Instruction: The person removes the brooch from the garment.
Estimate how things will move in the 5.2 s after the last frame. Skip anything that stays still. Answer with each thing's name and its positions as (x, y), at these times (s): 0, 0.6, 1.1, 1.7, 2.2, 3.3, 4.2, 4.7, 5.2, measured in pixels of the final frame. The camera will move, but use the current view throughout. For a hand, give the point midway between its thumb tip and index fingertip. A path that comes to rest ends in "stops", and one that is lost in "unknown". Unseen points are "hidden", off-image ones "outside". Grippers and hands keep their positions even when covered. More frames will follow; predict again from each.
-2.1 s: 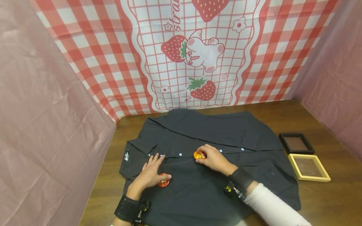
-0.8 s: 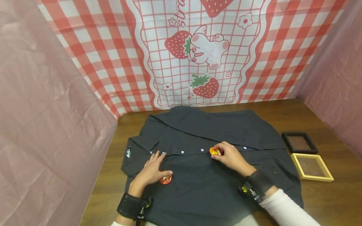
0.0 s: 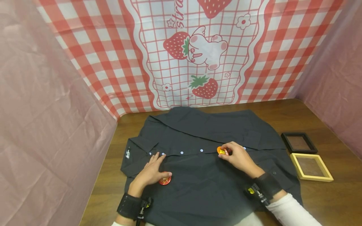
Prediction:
orange round brooch: (222, 151) (224, 151) (229, 153) (234, 152) (241, 152) (254, 146) (267, 143) (273, 142) (279, 140)
right hand: (222, 151) (225, 152) (230, 153) (234, 153) (242, 153) (255, 147) (267, 143) (273, 143) (278, 141)

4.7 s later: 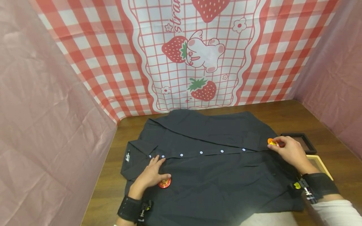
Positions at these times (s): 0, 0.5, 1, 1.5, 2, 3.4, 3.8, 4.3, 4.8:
orange round brooch: (272, 143) (277, 141) (282, 140) (286, 142) (291, 141) (294, 142) stops
right hand: (272, 143) (277, 141) (282, 140) (286, 141) (291, 141) (295, 144) (298, 145) stops

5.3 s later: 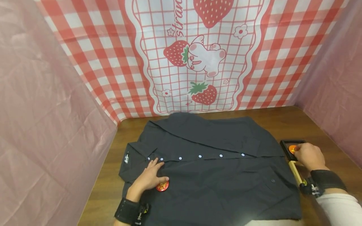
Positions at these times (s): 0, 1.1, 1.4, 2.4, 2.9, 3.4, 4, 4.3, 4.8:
right hand: (299, 152) (301, 151) (300, 150) (289, 144) (285, 142) (280, 142) (274, 143) (271, 144) (267, 144)

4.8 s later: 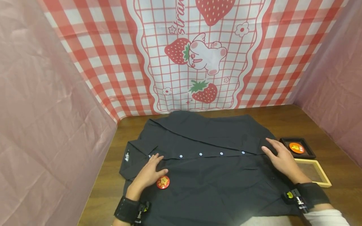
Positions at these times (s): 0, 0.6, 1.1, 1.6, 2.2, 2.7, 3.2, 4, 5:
right hand: (267, 142) (263, 141) (260, 142) (254, 142) (248, 143) (243, 145) (238, 144) (228, 145) (212, 148)

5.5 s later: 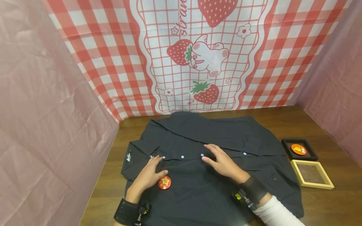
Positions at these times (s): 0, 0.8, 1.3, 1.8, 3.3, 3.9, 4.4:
left hand: (169, 164) (170, 165) (170, 167) (171, 171) (170, 179) (170, 183) (170, 184)
right hand: (206, 151) (196, 155) (189, 159) (184, 164) (174, 180) (172, 184) (173, 185)

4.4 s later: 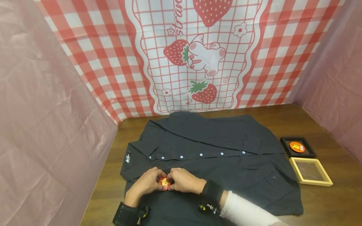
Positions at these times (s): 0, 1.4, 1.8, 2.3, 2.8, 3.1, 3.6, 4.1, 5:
red round brooch with gold star: (164, 183) (164, 182) (164, 180) (164, 177) stops
left hand: (169, 184) (168, 184) (168, 182) (167, 179) (168, 178) (168, 176) stops
right hand: (172, 185) (171, 183) (171, 182) (171, 178) stops

